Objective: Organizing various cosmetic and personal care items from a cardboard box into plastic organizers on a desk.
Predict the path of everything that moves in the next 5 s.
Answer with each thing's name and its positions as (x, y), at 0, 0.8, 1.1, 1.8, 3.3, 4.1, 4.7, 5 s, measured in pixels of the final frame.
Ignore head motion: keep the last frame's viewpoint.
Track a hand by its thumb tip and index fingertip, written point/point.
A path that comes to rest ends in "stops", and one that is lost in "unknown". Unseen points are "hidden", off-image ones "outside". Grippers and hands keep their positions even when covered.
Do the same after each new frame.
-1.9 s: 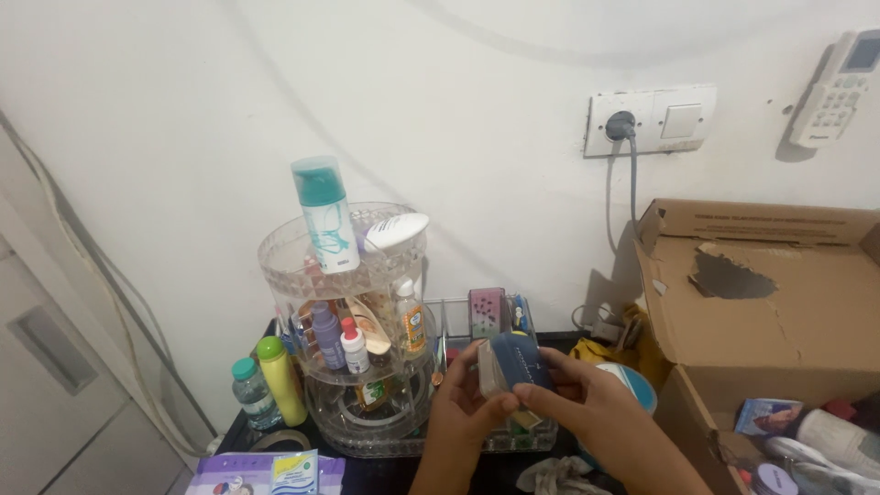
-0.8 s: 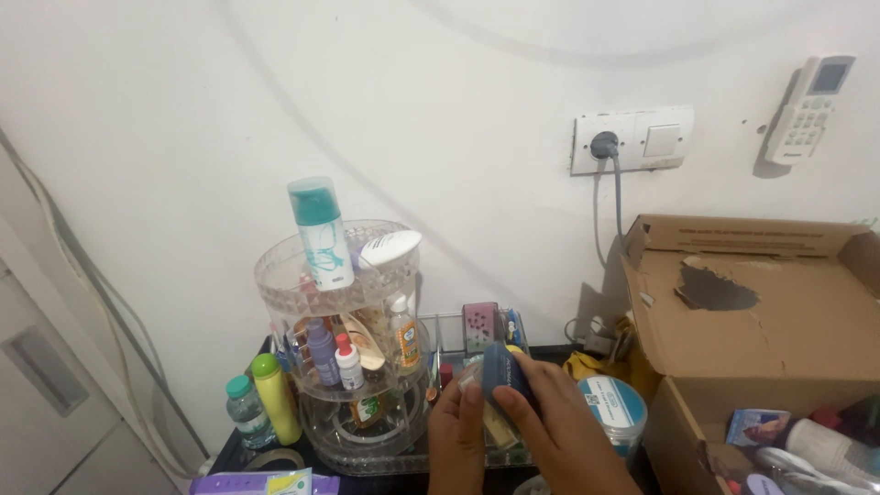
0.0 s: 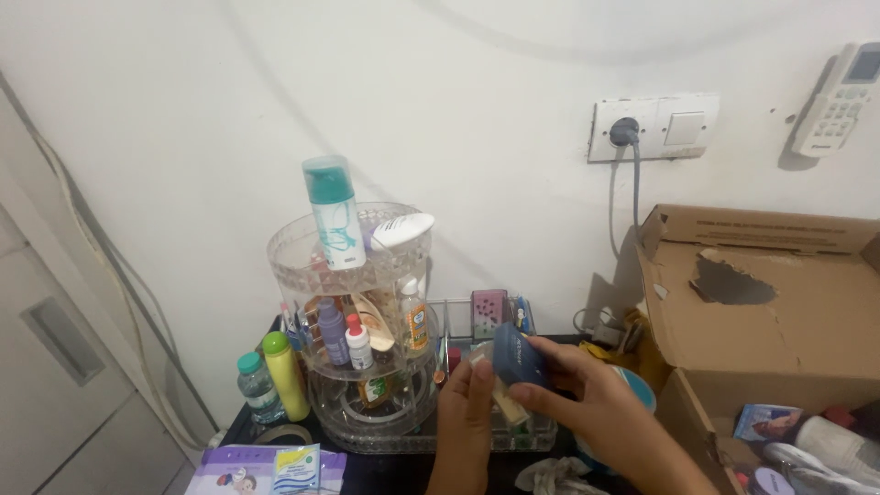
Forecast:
blue compact case with clear base: (514, 360) (508, 352) (496, 319) (485, 366) (513, 394) (517, 396) (519, 370) (517, 378)
left hand: (480, 360)/(506, 356) (460, 350)/(500, 355) (436, 355)/(455, 350) (431, 349)/(482, 352) (471, 362)/(513, 362) (466, 354)/(517, 357) (462, 350)/(515, 358) (463, 354)/(508, 369)
right hand: (515, 384)/(520, 346) (514, 367)/(526, 340) (501, 328)/(519, 307) (479, 390)/(498, 337) (494, 436)/(503, 346) (504, 429)/(479, 361) (508, 374)/(531, 358) (495, 368)/(553, 393)

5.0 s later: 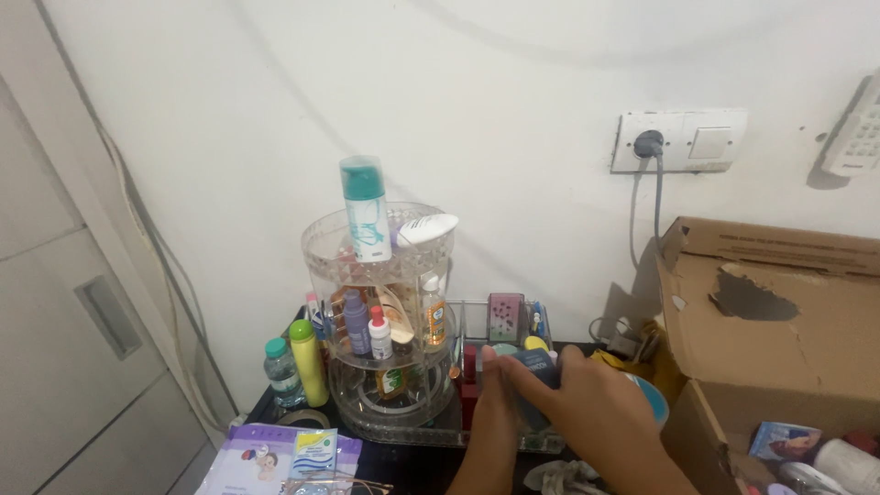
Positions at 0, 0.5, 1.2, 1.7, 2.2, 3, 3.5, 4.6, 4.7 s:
blue compact case with clear base: (533, 378) (517, 372) (495, 313) (484, 323) (489, 339) (501, 351) stops
left hand: (481, 352)/(524, 369) (470, 358)/(501, 375) (458, 350)/(472, 347) (463, 363)/(470, 356) (464, 367)/(471, 361) (459, 360)/(468, 351) (538, 357)/(546, 352) (673, 385)/(674, 375) (670, 385)/(673, 375)
right hand: (513, 366)/(569, 394) (507, 376)/(526, 361) (495, 329)/(508, 294) (491, 346)/(488, 305) (501, 362)/(494, 335) (528, 315)/(534, 288) (782, 375)/(770, 348) outside outside

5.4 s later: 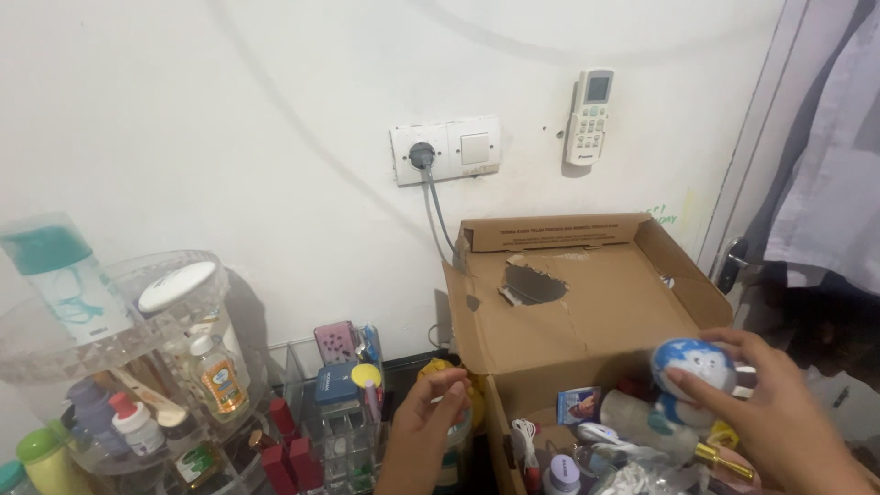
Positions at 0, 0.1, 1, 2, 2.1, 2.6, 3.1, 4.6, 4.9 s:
blue and white Doraemon figure: (692, 382) (674, 376) (564, 413) (547, 428) stops
white bottle with purple cap: (561, 477) (561, 477) (561, 477) (576, 448) (585, 438) (612, 414) (586, 350) (558, 357) (524, 344)
dark brown bottle with red cap: (532, 480) (532, 480) (532, 480) hidden hidden hidden (508, 411) (417, 399) (359, 409)
clear bag of white floss picks: hidden hidden hidden hidden hidden (655, 456) (621, 416) (588, 414) (551, 416)
left hand: (456, 389)/(463, 375) (461, 388)/(464, 374) (475, 403)/(476, 389) (537, 481)/(524, 461) (537, 476)/(524, 455) (532, 449)/(522, 443) (502, 370)/(494, 363) (413, 346)/(412, 341) (352, 356)/(350, 353)
right hand: (677, 379)/(709, 346) (662, 377)/(684, 345) (565, 440)/(563, 381) (587, 453)/(579, 411) (592, 438)/(592, 399) (631, 412)/(631, 384) (598, 339)/(603, 318) (570, 348)/(578, 329) (543, 332)/(542, 308)

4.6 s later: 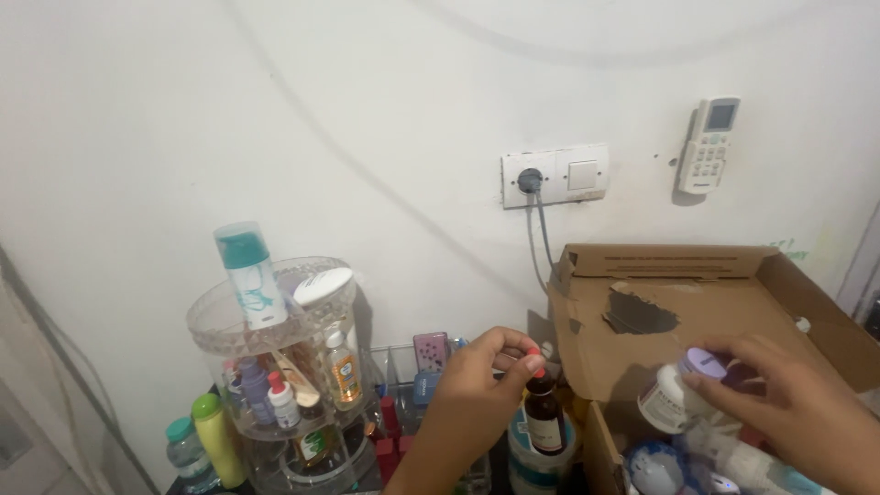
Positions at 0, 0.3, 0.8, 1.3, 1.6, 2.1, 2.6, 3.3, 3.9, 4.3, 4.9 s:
white bottle with purple cap: (677, 392) (637, 373) (480, 425) (403, 455) (382, 459) (370, 472) (361, 480) (365, 487) (348, 490) (348, 490) (323, 486)
dark brown bottle with red cap: (543, 411) (488, 412) (340, 452) (282, 470) (280, 464) (281, 457) (277, 443) (281, 451) stops
clear bag of white floss picks: (715, 458) (672, 453) (517, 472) outside outside outside outside outside outside outside outside
left hand: (539, 359)/(534, 355) (481, 362)/(475, 360) (324, 418)/(315, 405) (262, 455)/(253, 453) (255, 450)/(246, 451) (257, 452)/(248, 452) (266, 438)/(257, 437) (267, 437)/(256, 418) outside/(335, 465) outside/(338, 473) outside/(318, 467)
right hand: (695, 383)/(701, 364) (665, 362)/(660, 337) (488, 407)/(487, 390) (403, 436)/(411, 415) (383, 446)/(392, 423) (371, 463)/(384, 432) (364, 474)/(371, 435) (366, 482)/(380, 444) (360, 487)/(372, 444) outside/(373, 457) (417, 467)/(425, 456)

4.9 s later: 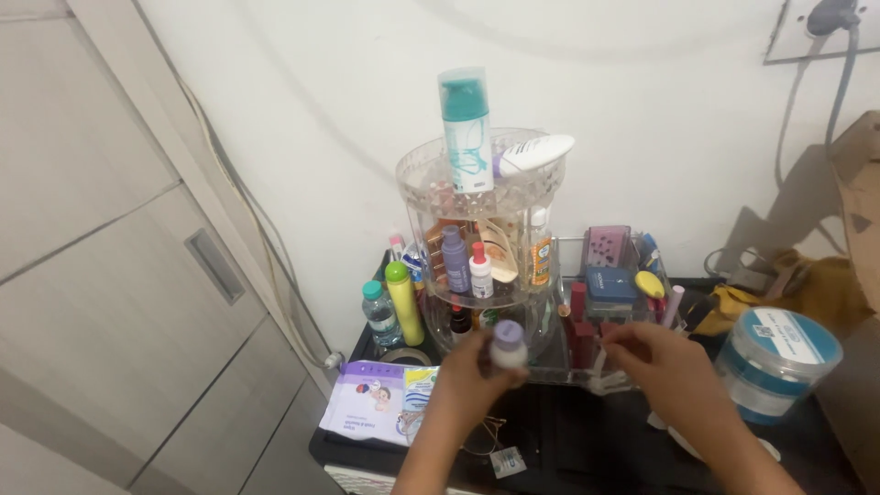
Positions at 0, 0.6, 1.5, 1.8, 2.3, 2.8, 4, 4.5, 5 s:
white bottle with purple cap: (507, 349) (496, 325) (499, 328) (500, 328) (492, 321) (495, 325) (487, 332) stops
clear bag of white floss picks: (609, 374) (614, 384) (650, 327) (664, 255) (616, 230) (607, 232) (612, 261) stops
left hand: (525, 378)/(500, 333) (507, 339)/(484, 307) (507, 343)/(482, 312) (522, 345)/(496, 324) (521, 346)/(503, 328) (531, 350)/(517, 328) (594, 334)/(573, 315) (777, 379)/(762, 348) outside
right hand: (607, 347)/(611, 339) (626, 358)/(627, 350) (675, 293)/(667, 292) (690, 207)/(685, 206) (628, 200)/(623, 199) (613, 205)/(611, 204) (750, 217)/(744, 215) outside outside

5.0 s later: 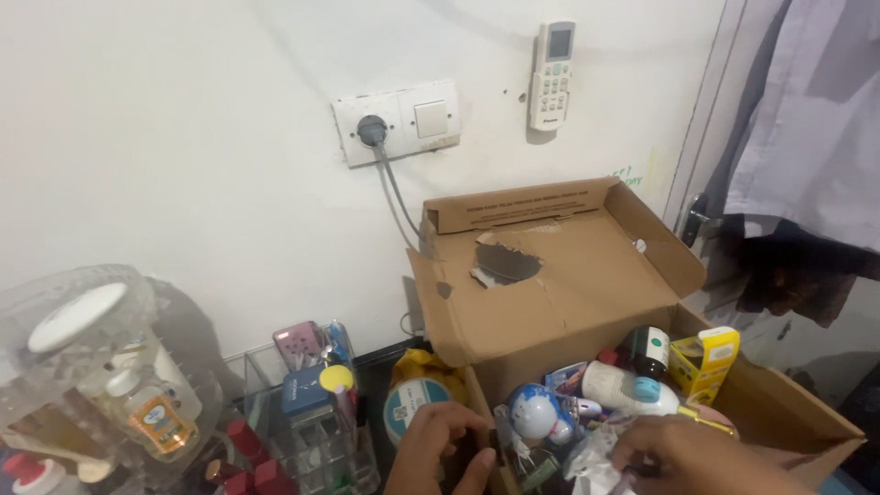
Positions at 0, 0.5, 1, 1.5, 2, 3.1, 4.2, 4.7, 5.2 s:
slim pink cosmetic tube: hidden (632, 469) (597, 421) (343, 394) (290, 395) hidden hidden hidden hidden
small white and blue squeeze tube: hidden hidden hidden hidden hidden (502, 410) (371, 460) (334, 466) (354, 463)
left hand: (486, 451)/(478, 420) (559, 468)/(548, 444) (559, 452)/(556, 424) (325, 400)/(316, 385) (280, 401)/(265, 387) (289, 407)/(280, 391) (316, 420)/(305, 395) (334, 450)/(323, 434) (353, 450)/(336, 443)
right hand: (641, 489)/(622, 469) (651, 464)/(637, 450) (681, 400)/(668, 386) (634, 491)/(622, 485) unknown

